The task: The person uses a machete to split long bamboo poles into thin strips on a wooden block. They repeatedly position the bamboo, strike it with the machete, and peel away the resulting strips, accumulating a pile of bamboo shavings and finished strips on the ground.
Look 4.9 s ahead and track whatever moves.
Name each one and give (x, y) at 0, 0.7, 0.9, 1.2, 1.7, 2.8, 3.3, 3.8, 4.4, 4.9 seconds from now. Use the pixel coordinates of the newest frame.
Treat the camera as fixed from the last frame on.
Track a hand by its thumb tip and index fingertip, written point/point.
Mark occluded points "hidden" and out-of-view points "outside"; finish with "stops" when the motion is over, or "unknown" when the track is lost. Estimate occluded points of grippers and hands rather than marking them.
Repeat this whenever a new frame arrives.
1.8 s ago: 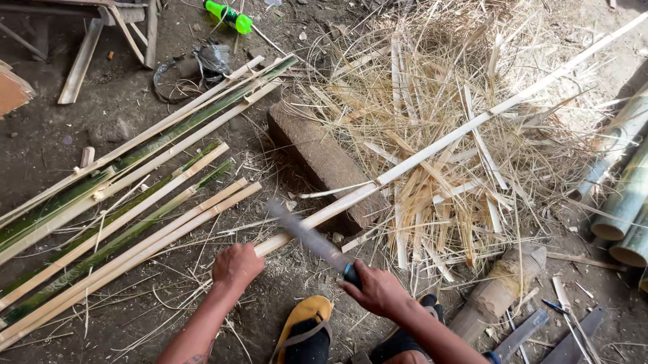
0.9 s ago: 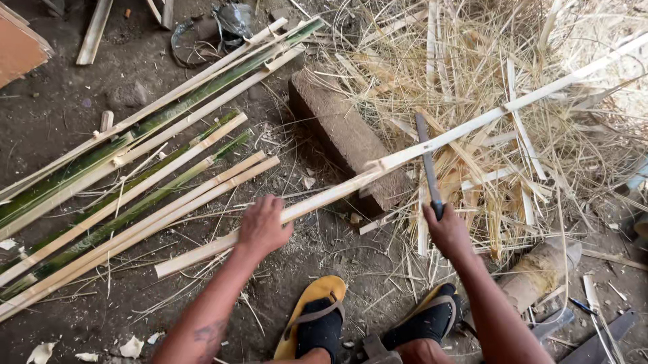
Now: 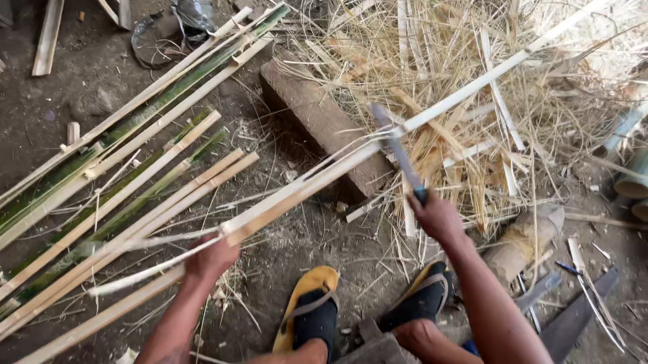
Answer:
machete with a dark teal handle: (401, 158) (392, 179) (327, 235) (351, 204) (311, 237) (414, 173) (405, 174) (384, 176) (318, 235) (394, 178)
long pale bamboo strip: (349, 162) (351, 177) (353, 184) (341, 191) (341, 193) (344, 183) (341, 187) (340, 180) (342, 189) (331, 192)
left hand: (239, 238)/(230, 240) (263, 237)/(243, 220) (279, 220)/(268, 208) (256, 246)/(255, 252) (251, 247)/(248, 246) (309, 212)/(298, 207) (246, 245)/(235, 238) (251, 245)/(244, 247) (251, 250)/(244, 262) (296, 225)/(292, 227)
right hand: (403, 209)/(420, 211) (397, 220)/(413, 225) (368, 254)/(383, 252) (369, 246)/(383, 249) (351, 272)/(366, 259) (419, 219)/(433, 225) (419, 226)/(438, 215) (405, 233)/(411, 227) (383, 252)/(382, 245) (408, 235)/(413, 228)

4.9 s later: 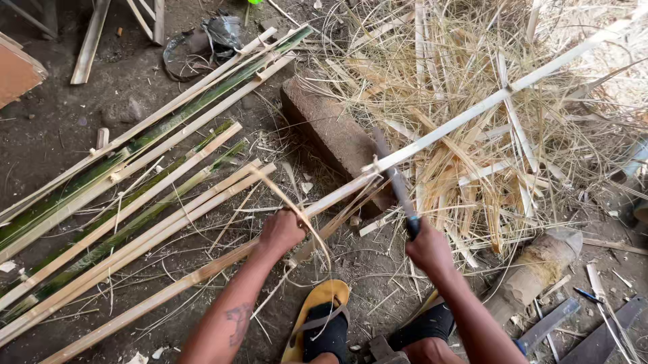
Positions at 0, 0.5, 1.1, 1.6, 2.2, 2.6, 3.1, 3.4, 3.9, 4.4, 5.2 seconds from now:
machete with a dark teal handle: (397, 184) (417, 174) (343, 229) (327, 237) (384, 190) (379, 194) (399, 181) (423, 165) (412, 170) (411, 171) (388, 185)
long pale bamboo strip: (334, 197) (317, 213) (314, 229) (320, 218) (307, 220) (301, 217) (293, 227) (304, 229) (297, 218) (281, 230) (291, 221)
left hand: (299, 230)/(295, 231) (262, 254)/(254, 252) (250, 255)/(247, 267) (272, 247)/(271, 253) (240, 260)/(235, 273) (249, 250)/(243, 264) (257, 253)/(246, 264) (281, 242)/(279, 254) (270, 240)/(265, 247) (282, 234)/(272, 244) (260, 238)/(250, 254)
right hand: (411, 242)/(416, 234) (429, 227)/(438, 220) (391, 269)/(390, 256) (384, 270)/(379, 254) (411, 242)/(417, 236) (411, 244)/(411, 237) (417, 241)/(427, 229) (424, 230)/(436, 219) (418, 230)/(429, 218) (421, 227)/(433, 214) (409, 245)/(415, 240)

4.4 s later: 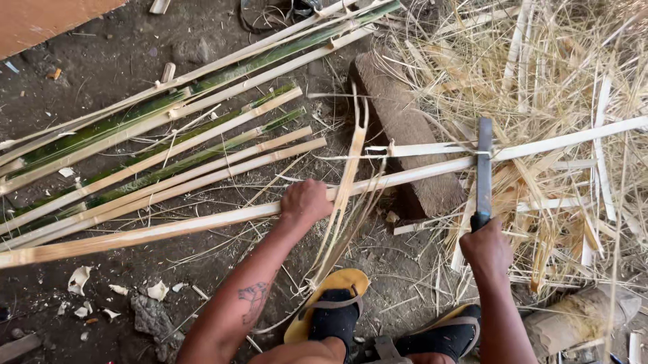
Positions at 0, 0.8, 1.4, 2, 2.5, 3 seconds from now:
machete with a dark teal handle: (484, 174) (453, 181) (492, 182) (490, 191) (433, 195) (393, 213)
long pale bamboo strip: (329, 195) (339, 189) (330, 191) (343, 196) (332, 200) (320, 197)
left hand: (328, 199)/(316, 206) (304, 197)/(291, 209) (291, 207)/(286, 194) (331, 203)/(322, 208) (305, 208)/(298, 214) (283, 207)/(275, 218)
right hand: (475, 236)/(493, 226) (456, 250)/(464, 246) (490, 239)/(502, 236) (485, 253)/(492, 250) (450, 263)/(456, 250) (447, 261)/(447, 248)

